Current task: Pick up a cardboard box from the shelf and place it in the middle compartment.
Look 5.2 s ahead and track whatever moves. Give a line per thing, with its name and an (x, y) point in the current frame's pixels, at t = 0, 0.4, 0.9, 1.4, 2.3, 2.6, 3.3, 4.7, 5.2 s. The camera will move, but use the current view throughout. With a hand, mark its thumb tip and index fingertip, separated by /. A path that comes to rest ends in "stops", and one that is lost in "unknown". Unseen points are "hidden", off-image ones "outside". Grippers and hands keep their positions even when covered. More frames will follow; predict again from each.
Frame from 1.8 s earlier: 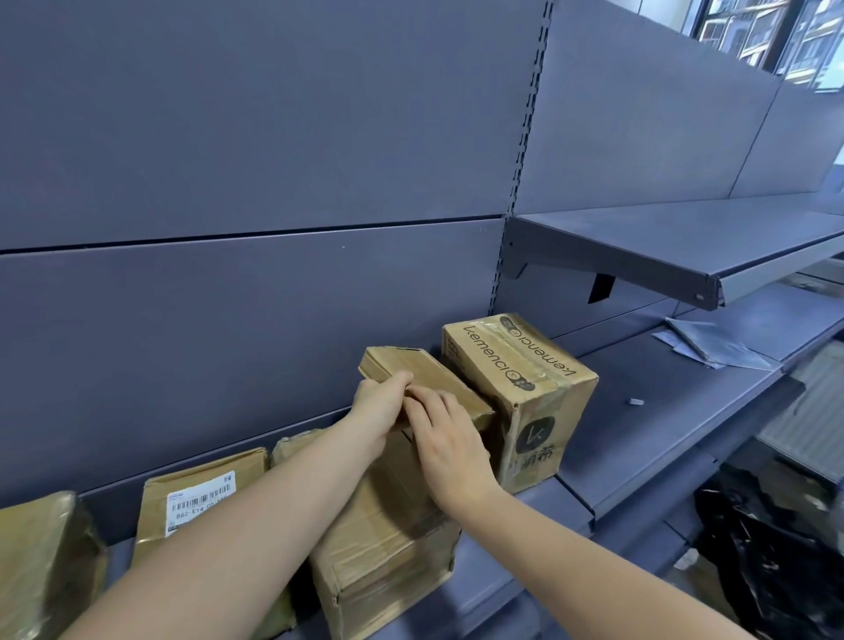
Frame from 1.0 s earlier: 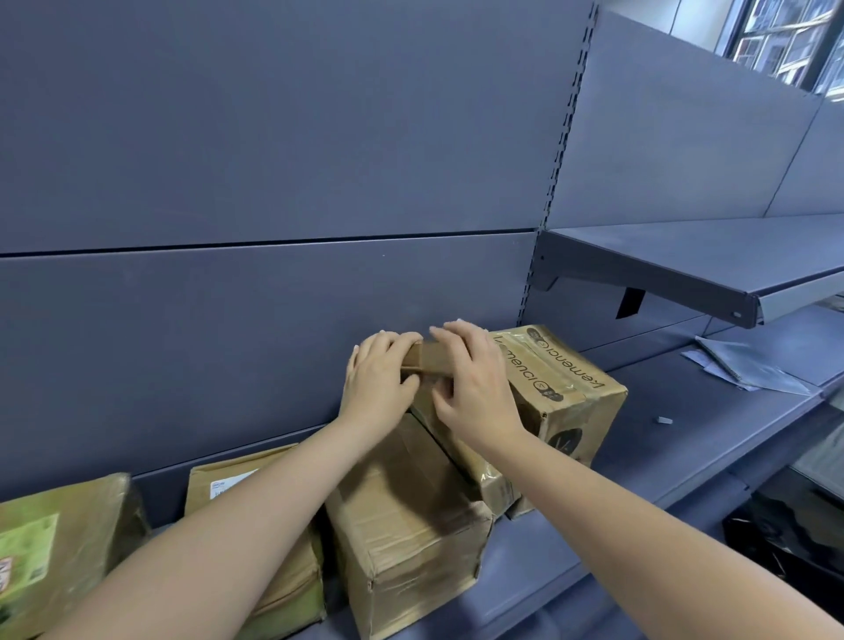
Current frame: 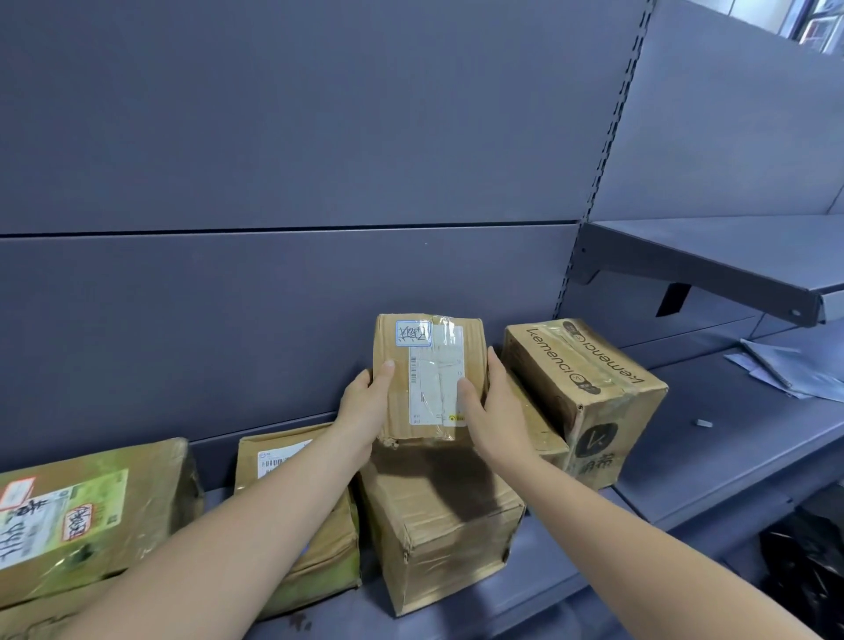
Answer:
flat cardboard box with white label and blue-edged sticker: (430, 377) (430, 396) (423, 437) (420, 466) (406, 413) (398, 414) (377, 440) outside outside
left hand: (385, 360)/(395, 370) (390, 378)/(401, 399) (385, 368)/(361, 366) (410, 392)/(398, 422) (353, 399)/(358, 395) (361, 415)/(352, 406) (339, 454)/(333, 438) outside unknown
right hand: (462, 380)/(481, 346) (467, 386)/(485, 357) (457, 394)/(446, 389) (423, 394)/(428, 399) (453, 402)/(456, 404) (442, 404)/(443, 392) (428, 434)/(418, 447) outside outside

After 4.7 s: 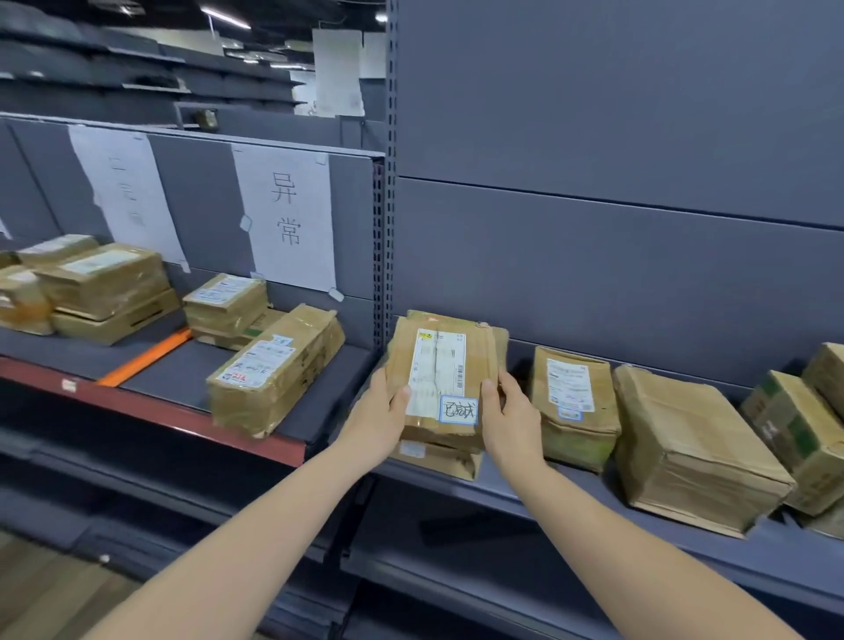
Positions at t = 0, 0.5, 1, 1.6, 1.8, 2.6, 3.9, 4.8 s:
flat cardboard box with white label and blue-edged sticker: (440, 380) (332, 375) (272, 348) (210, 330) (173, 327) (99, 324) (130, 262) (139, 268)
left hand: (403, 386)/(395, 368) (264, 376)/(264, 361) (202, 350)/(204, 339) (137, 330)/(141, 319) (90, 327)/(97, 317) outside/(8, 306) (46, 235)/(60, 235) (62, 243)/(69, 252)
right hand: (489, 378)/(480, 367) (351, 372)/(355, 364) (286, 338)/(292, 324) (221, 312)/(217, 310) (176, 311)/(173, 305) (77, 306)/(97, 301) (104, 245)/(120, 247) (104, 252)/(126, 254)

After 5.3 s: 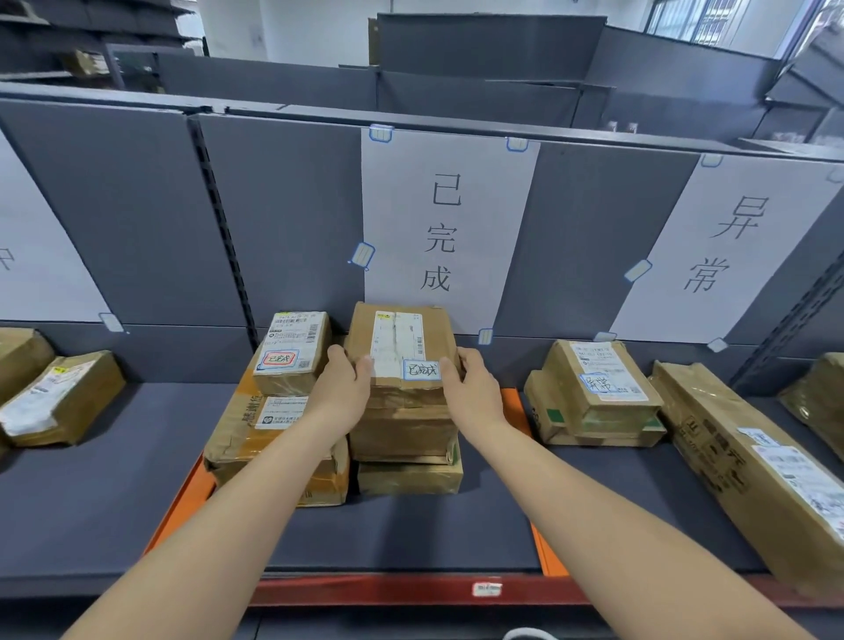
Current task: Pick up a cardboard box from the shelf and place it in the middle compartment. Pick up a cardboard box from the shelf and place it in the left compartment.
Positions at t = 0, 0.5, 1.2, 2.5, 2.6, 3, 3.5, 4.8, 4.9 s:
left hand: (364, 353)/(350, 359) (364, 354)/(352, 360) (368, 334)/(343, 317) outside outside outside outside outside outside
right hand: (444, 357)/(447, 350) (443, 357)/(448, 351) (461, 351)/(476, 345) outside outside outside outside outside outside

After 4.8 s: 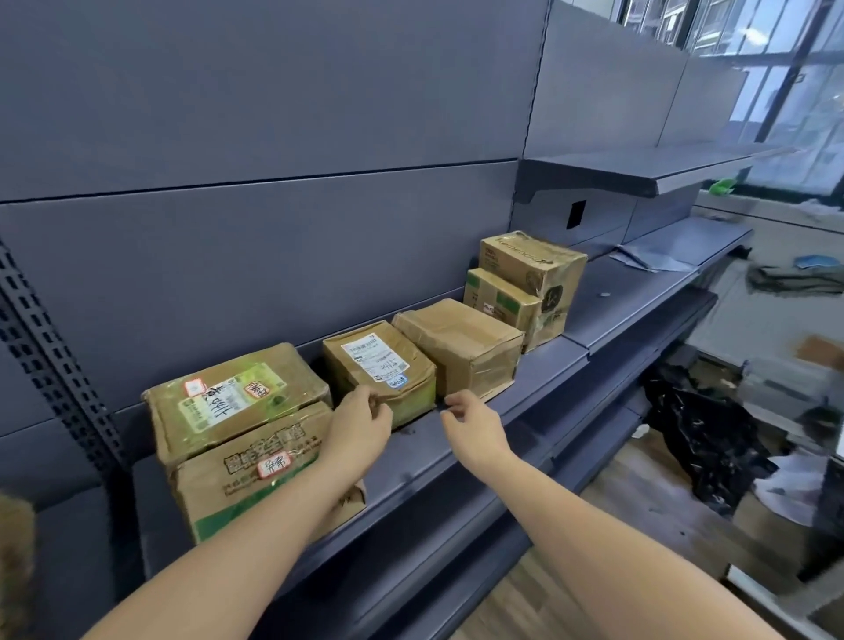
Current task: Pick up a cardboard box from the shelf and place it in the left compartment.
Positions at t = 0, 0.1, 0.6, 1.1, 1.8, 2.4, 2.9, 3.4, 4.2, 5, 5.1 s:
worn cardboard box with label marked 4415: (380, 369) (380, 369) (380, 371) (377, 373) (381, 373) (382, 375) (384, 372) (394, 358) (376, 359) (16, 566) outside
left hand: (384, 401)/(381, 395) (379, 395)/(373, 387) (370, 363)/(351, 356) (369, 375)/(328, 375) (368, 376)/(354, 386) (373, 382)/(352, 389) (376, 382)/(345, 383) (386, 370)/(350, 369) (360, 385)/(311, 374) outside outside
right hand: (447, 409)/(446, 396) (446, 403)/(447, 391) (423, 360)/(433, 351) (412, 359)/(420, 370) (415, 367)/(425, 372) (419, 373)/(425, 376) (423, 372)/(422, 375) (438, 359)/(440, 367) (436, 376)/(438, 388) (122, 579)/(153, 581) (67, 603)/(93, 599)

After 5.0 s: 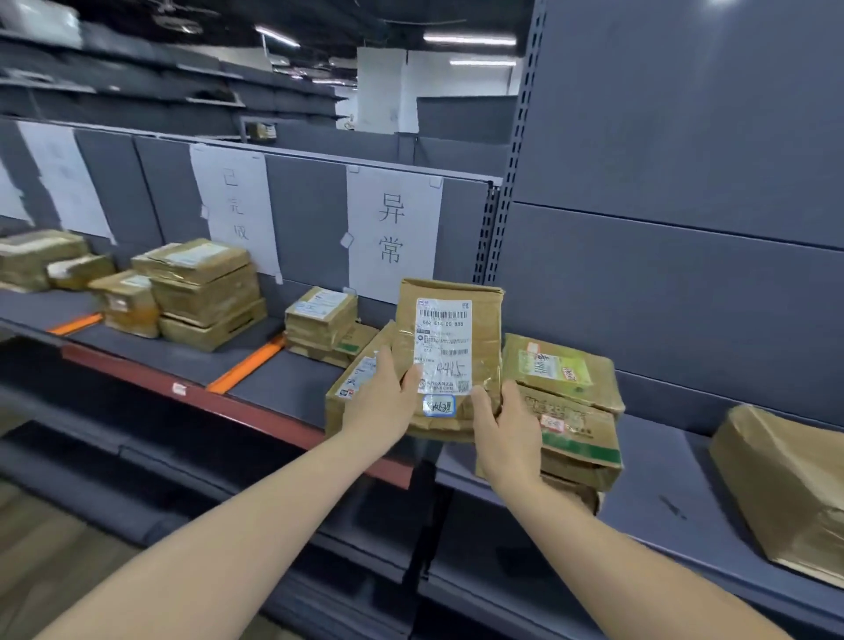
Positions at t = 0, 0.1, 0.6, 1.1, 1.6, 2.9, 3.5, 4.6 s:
worn cardboard box with label marked 4415: (447, 356) (427, 354) (329, 344) (199, 335) (111, 343) outside outside outside
left hand: (416, 362)/(395, 347) (397, 360)/(378, 355) (299, 356)/(284, 349) (166, 341)/(161, 338) (74, 350)/(76, 347) outside outside outside
right hand: (478, 387)/(483, 402) (459, 379)/(461, 389) (363, 368)/(366, 380) (228, 355)/(231, 358) (130, 360)/(139, 369) outside/(18, 298) outside outside

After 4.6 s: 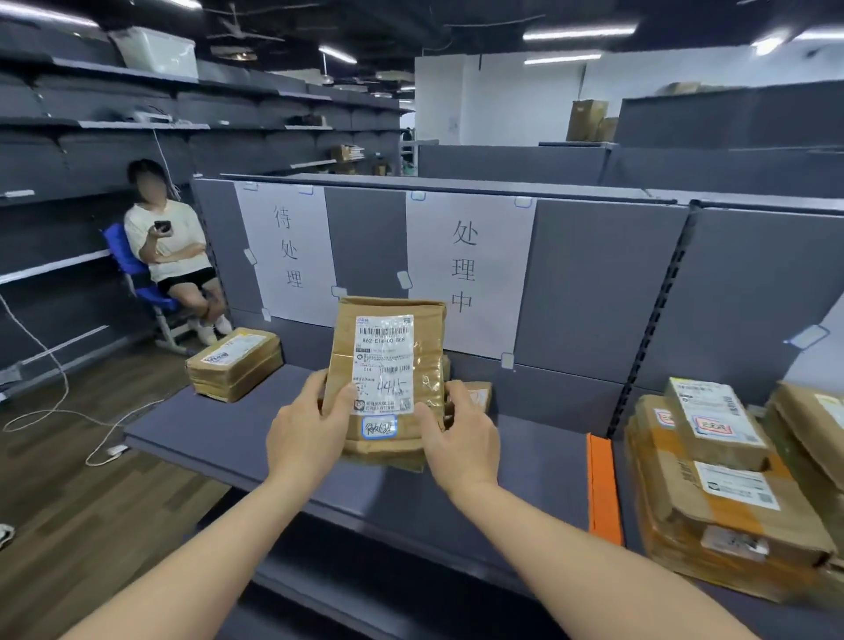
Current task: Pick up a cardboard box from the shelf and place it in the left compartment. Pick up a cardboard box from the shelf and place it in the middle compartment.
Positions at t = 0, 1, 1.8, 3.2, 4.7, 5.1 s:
worn cardboard box with label marked 4415: (385, 377) (233, 351) (246, 352) (245, 359) (246, 367) hidden
left hand: (345, 381)/(339, 373) (193, 356)/(209, 355) (233, 355)/(247, 361) (236, 357)/(236, 373) (454, 429)/(448, 444) (679, 567)/(657, 582)
right hand: (419, 402)/(430, 404) (256, 373)/(274, 375) (271, 369)/(284, 378) (278, 374)/(292, 381) (518, 489)/(518, 485) outside

